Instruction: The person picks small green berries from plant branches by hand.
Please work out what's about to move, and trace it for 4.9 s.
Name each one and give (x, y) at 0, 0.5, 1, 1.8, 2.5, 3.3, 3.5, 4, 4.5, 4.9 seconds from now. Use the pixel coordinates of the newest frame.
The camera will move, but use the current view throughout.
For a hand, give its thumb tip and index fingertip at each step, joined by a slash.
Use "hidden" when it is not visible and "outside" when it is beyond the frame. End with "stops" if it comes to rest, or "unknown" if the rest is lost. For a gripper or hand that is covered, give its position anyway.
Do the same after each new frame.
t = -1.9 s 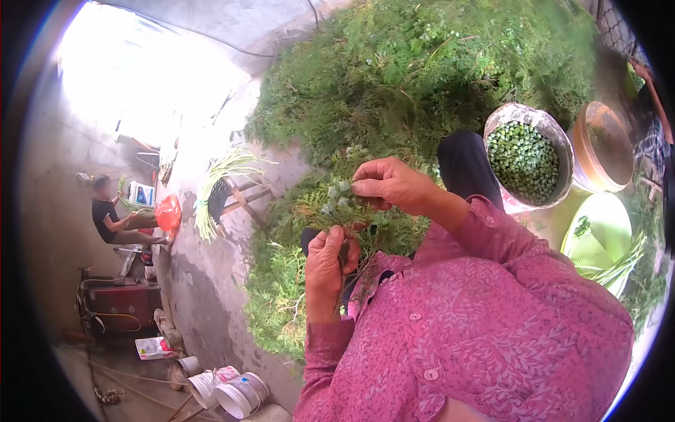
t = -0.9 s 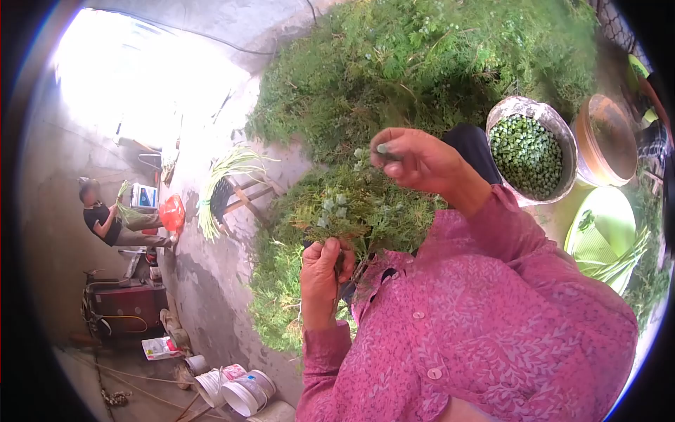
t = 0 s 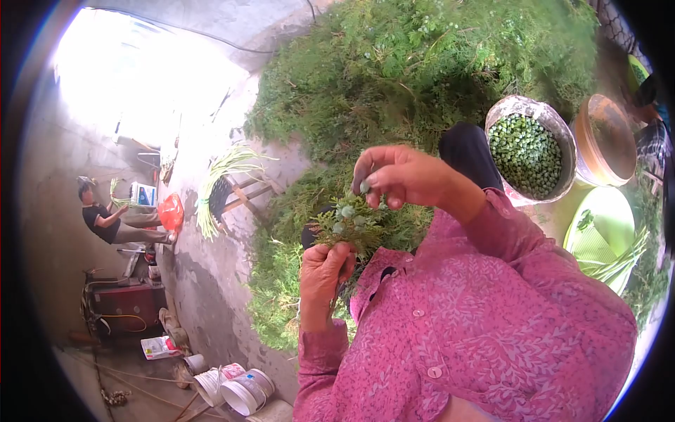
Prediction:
large cypress branch with berries: (350, 224) (364, 224) (367, 235) (349, 227) (362, 200) (356, 215) (353, 209) (340, 208) (334, 202) (343, 191)
left hand: (343, 244)/(352, 250) (352, 245)/(360, 242) (354, 258)/(358, 250) (340, 247)/(349, 253) (356, 213)/(366, 224) (357, 226)/(366, 235) (349, 229)/(359, 238) (349, 221)/(359, 231) (313, 227)/(337, 238) (294, 214)/(328, 222)
right hand: (370, 170)/(361, 172) (354, 200)/(340, 193) (354, 216)/(352, 225) (464, 117)/(456, 110) (387, 184)/(386, 166) (368, 200)/(363, 189) (392, 162)/(384, 157) (356, 211)/(357, 194) (482, 112)/(478, 103) (506, 139)/(505, 133)

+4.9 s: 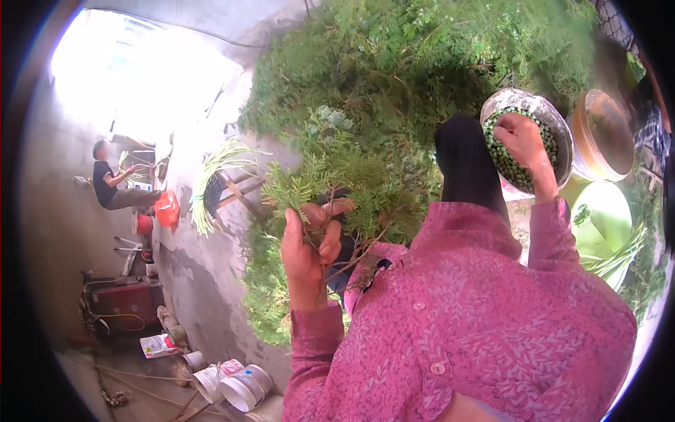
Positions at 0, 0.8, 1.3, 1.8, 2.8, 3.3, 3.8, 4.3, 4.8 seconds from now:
large cypress branch with berries: (332, 185) (311, 195) (318, 193) (318, 193) (307, 190) (307, 173) (308, 183) (310, 195) (299, 200)
left hand: (283, 209)/(318, 216) (284, 213)/(317, 195) (278, 215)/(314, 197) (267, 222)/(299, 215) (231, 227)/(258, 210) (262, 224)/(277, 197) (284, 247)/(288, 202) (335, 196)/(330, 190) (299, 208)/(311, 206)
right hand: (500, 131)/(500, 125) (336, 197)/(332, 185) (357, 169)/(352, 158) (364, 180)/(356, 169) (421, 183)/(412, 176) (331, 206)/(330, 211) (337, 213)/(331, 199) (344, 221)/(344, 214) (338, 245)/(333, 233)

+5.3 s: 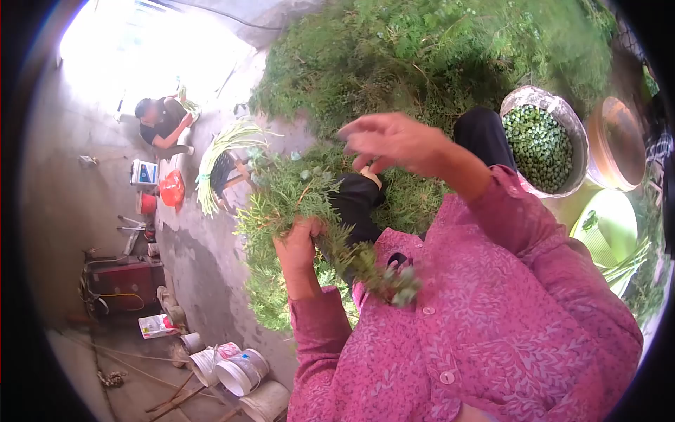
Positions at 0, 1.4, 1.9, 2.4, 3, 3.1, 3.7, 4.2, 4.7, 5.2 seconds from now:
large cypress branch with berries: (301, 203) (309, 221) (309, 229) (307, 238) (324, 248) (324, 248) (316, 239) (334, 205) (342, 205) (315, 192)
left hand: (308, 212)/(310, 224) (324, 235)/(322, 223) (326, 239)/(324, 228) (321, 255)/(319, 246) (334, 265)/(333, 248) (333, 265)/(332, 250) (322, 257)/(322, 249) (354, 227)/(352, 210) (366, 218)/(367, 209) (310, 200)/(327, 192)
right hand: (352, 139)/(345, 136) (363, 128)/(359, 130) (326, 186)/(327, 190) (364, 142)/(354, 144) (333, 213)/(335, 219) (335, 213)/(337, 216) (527, 95)/(525, 87) (429, 134)/(427, 125) (371, 182)/(367, 168) (491, 86)/(494, 84)

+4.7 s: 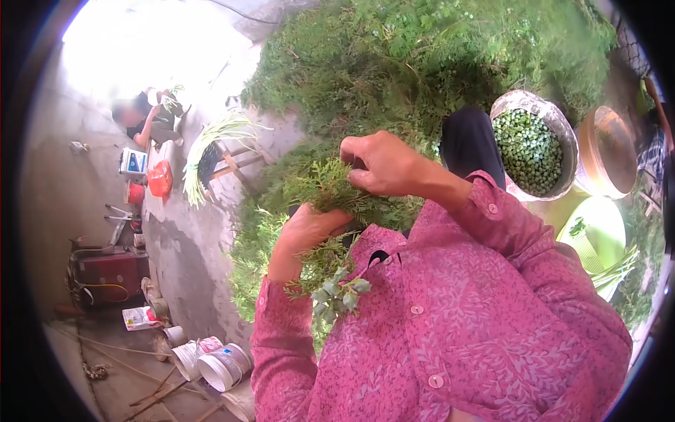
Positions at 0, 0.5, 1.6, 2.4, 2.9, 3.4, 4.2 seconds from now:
large cypress branch with berries: (325, 195) (298, 182) (325, 203) (331, 196) (310, 190) (329, 179) (217, 230)
left hand: (348, 209)/(350, 201) (293, 189)/(311, 182) (358, 222)/(322, 182) (338, 204)/(336, 192) (320, 201)/(317, 190) (348, 197)/(344, 178) (218, 236)/(222, 227)
right hand: (354, 173)/(352, 159) (481, 85)/(485, 83) (329, 188)/(328, 178) (357, 194)/(353, 187) (535, 109)/(532, 100) (377, 166)/(377, 166) (522, 94)/(522, 93)

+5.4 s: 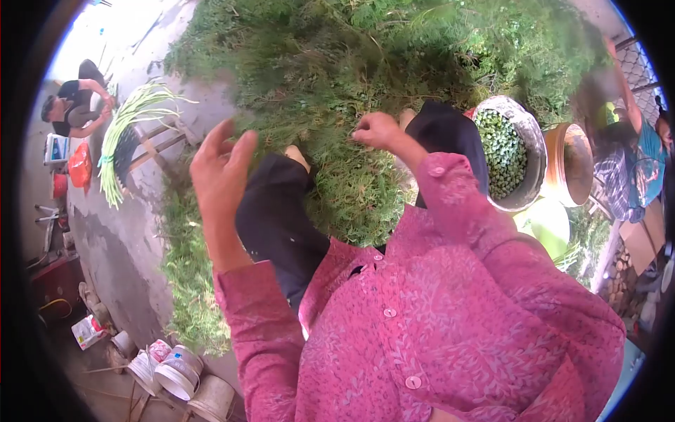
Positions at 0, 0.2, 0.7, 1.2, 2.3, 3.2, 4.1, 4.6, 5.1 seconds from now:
left hand: (251, 134)/(229, 123) (288, 77)/(272, 72) (265, 70)/(267, 68) (251, 74)/(260, 74) (262, 79)/(272, 83) (280, 75)/(286, 82) (257, 82)/(270, 85) (256, 81)/(272, 82) (263, 72)/(274, 73)
right hand: (356, 137)/(362, 133) (364, 149)/(368, 147) (370, 159)/(372, 154) (359, 166)/(362, 162) (388, 164)/(393, 165) (424, 172)/(425, 170) (382, 168)/(385, 169) (391, 166)/(391, 167) (398, 152)/(394, 153)

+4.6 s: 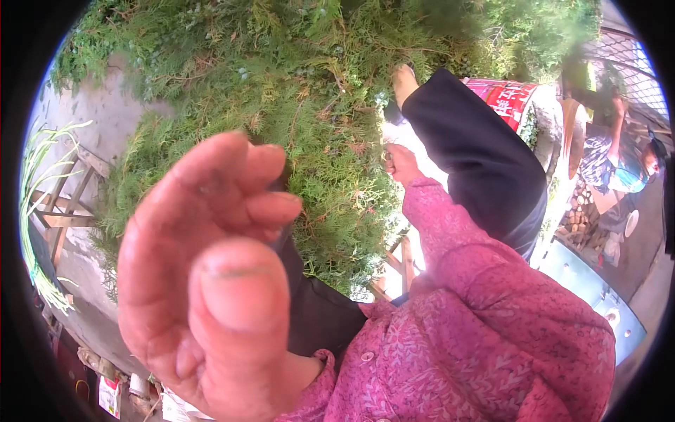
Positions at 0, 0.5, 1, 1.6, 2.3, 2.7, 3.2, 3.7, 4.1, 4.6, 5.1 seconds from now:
small cypress sprig with berries: hidden hidden hidden hidden hidden (405, 282) (343, 246) hidden hidden hidden outside
left hand: (148, 262)/(203, 150) (155, 233)/(206, 140) (148, 239)/(197, 142) (121, 248)/(172, 151) (171, 307)/(221, 209) unknown
right hand: (386, 147)/(385, 148) (406, 139)/(399, 139) (363, 163)/(362, 158) (369, 155)/(368, 157) (564, 150)/(572, 137) (388, 105)/(398, 89) (387, 89)/(394, 96) (297, 221)/(272, 195) (410, 53)/(369, 37) outside (547, 6)/outside

